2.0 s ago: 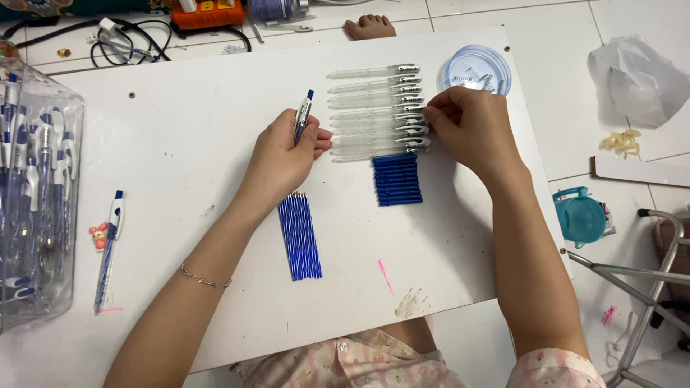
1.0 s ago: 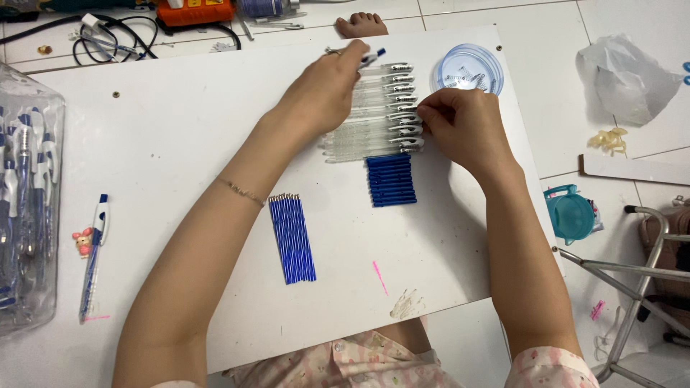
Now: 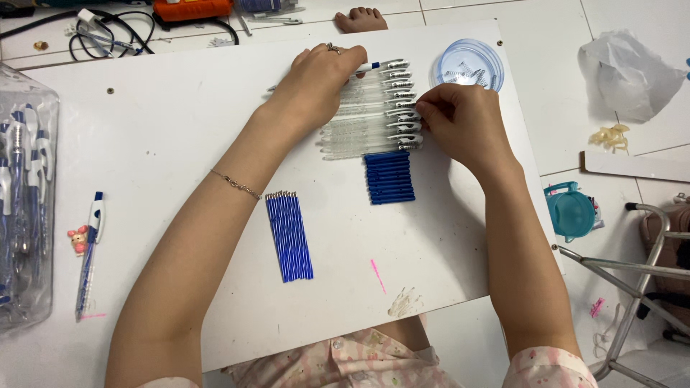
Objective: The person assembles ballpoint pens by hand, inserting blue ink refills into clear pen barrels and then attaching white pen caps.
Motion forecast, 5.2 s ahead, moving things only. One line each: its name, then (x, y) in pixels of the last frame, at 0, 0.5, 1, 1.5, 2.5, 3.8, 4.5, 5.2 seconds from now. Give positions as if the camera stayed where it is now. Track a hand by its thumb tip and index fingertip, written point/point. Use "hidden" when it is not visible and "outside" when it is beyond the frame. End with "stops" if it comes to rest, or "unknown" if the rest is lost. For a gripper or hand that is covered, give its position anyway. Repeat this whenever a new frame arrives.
clear pen barrel with white clip: (323, 78) (312, 67) (292, 178) (285, 183) (230, 176) (234, 180) (250, 186) (181, 176)
blue pen plunger: (375, 66) (370, 54) (361, 100) (348, 161) (357, 238) hidden hidden (388, 211)
left hand: (311, 82)/(348, 77) (290, 80)/(336, 59) (336, 164)/(336, 160) (304, 173)/(338, 158) (279, 151)/(285, 142) (281, 159)/(290, 149) (323, 189)/(325, 187) (280, 155)/(275, 165)
right hand: (425, 108)/(418, 111) (434, 100)/(427, 101) (359, 158)/(356, 160) (366, 146)/(360, 148) (381, 239)/(374, 238) (401, 212)/(404, 213) (333, 207)/(326, 196) (440, 123)/(441, 125)

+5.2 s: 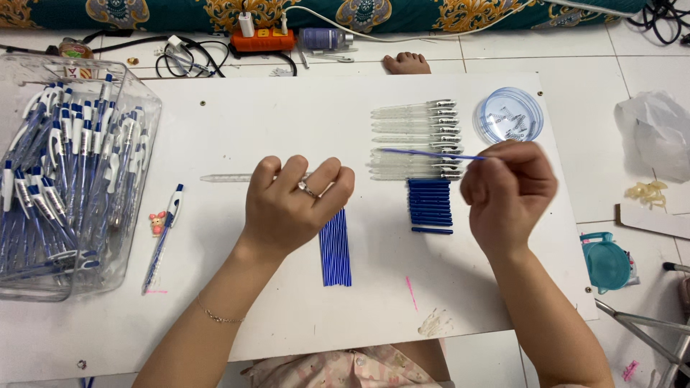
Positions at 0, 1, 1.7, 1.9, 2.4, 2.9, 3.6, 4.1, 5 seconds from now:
clear pen barrel with white clip: (264, 178) (267, 169) (269, 168) (268, 168) (306, 189) (324, 187) (356, 184) (423, 121) (418, 130)
blue ink refill: (431, 154) (350, 220) (349, 243) (348, 244) hidden hidden hidden hidden hidden
left hand: (346, 170)/(340, 178) (336, 164)/(336, 166) (335, 167)/(339, 165) (335, 165)/(338, 165) (361, 190)/(365, 209) (371, 194)/(375, 192) (365, 190)/(371, 188) (319, 157)/(331, 149) (209, 204)/(194, 176)
right hand: (486, 158)/(486, 160) (360, 235)/(356, 230) (352, 264)/(353, 250) (352, 267)/(352, 252) (394, 184)/(365, 203) (489, 120)/(483, 104) (397, 185)/(401, 167) (460, 125)/(459, 124) (454, 133)/(452, 130)

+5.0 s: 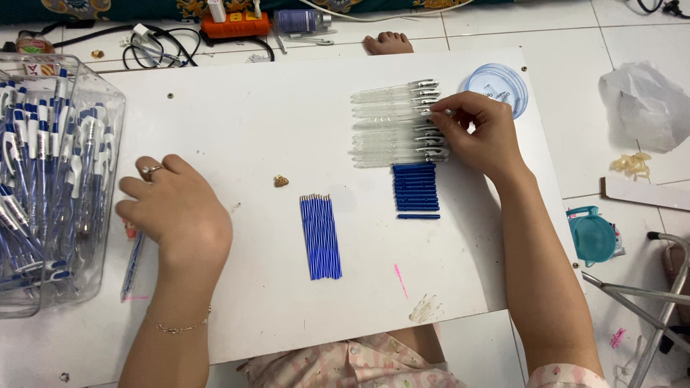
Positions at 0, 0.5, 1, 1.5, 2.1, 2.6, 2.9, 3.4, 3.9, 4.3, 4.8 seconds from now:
clear pen barrel with white clip: (136, 250) (137, 253) (142, 249) (200, 233) (305, 203) (300, 195) (291, 192) (281, 188) (283, 196) (283, 198) (298, 203)
blue pen plunger: hidden hidden hidden hidden hidden (374, 173) (366, 173) (414, 145) (414, 169) (414, 169) hidden
blue ink refill: hidden hidden hidden hidden hidden hidden hidden (342, 165) (347, 170) (347, 172) (365, 191)
left hand: (185, 204)/(166, 175) (183, 226)/(156, 181) (184, 207)/(167, 176) (196, 171)/(194, 150) (358, 186)/(358, 182) (348, 185)/(355, 180) (338, 184)/(341, 182) (324, 171)/(324, 175) (329, 178)/(325, 182) (329, 179)/(327, 182) (348, 190)/(349, 193)
right hand: (436, 115)/(434, 112) (436, 114)/(435, 111) (430, 116)/(429, 114) (435, 108)/(432, 104) (363, 184)/(361, 188) (395, 155)/(389, 157) (383, 170)/(379, 165) (420, 142)/(422, 141) (420, 178)/(420, 169) (419, 175)/(417, 166) (364, 190)/(367, 191)

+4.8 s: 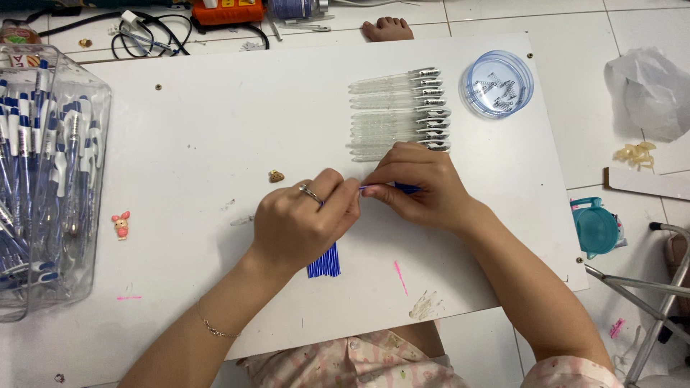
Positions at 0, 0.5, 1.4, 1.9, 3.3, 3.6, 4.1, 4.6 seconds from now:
clear pen barrel with white clip: (293, 206) (253, 190) (253, 189) (253, 190) (274, 170) (294, 169) (319, 174) (405, 92)
blue ink refill: (364, 188) (391, 157) (351, 219) (334, 234) hidden hidden hidden hidden
left hand: (347, 187)/(347, 190) (288, 156)/(300, 170) (309, 161)/(306, 171) (311, 162)/(308, 167) (336, 173)/(352, 172) (326, 159)/(343, 162) (343, 175)/(347, 172) (306, 160)/(320, 152)
right hand: (364, 187)/(366, 188) (423, 161)/(445, 166) (356, 218)/(353, 216) (334, 233)/(334, 229) (383, 155)/(370, 156) (505, 82)/(499, 68) (366, 170)/(360, 166) (462, 81)/(460, 74)

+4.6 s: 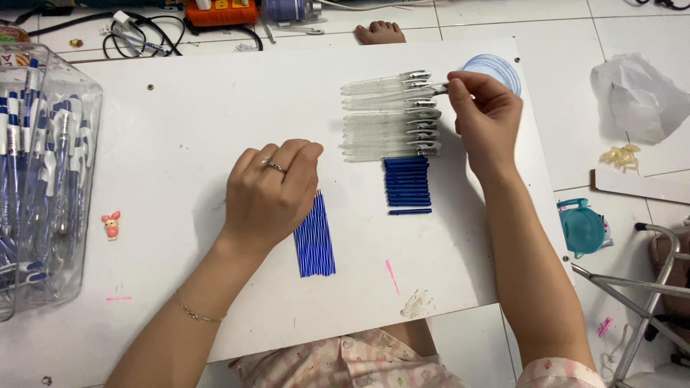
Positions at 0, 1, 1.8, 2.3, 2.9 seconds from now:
left hand: (303, 160)/(316, 152) (307, 165)/(314, 157) (7, 179)/outside (39, 203)/outside (20, 209)/outside
right hand: (454, 84)/(452, 77) (439, 97)/(435, 90) (431, 92)/(427, 91) (442, 96)/(437, 93) (441, 97)/(436, 96)

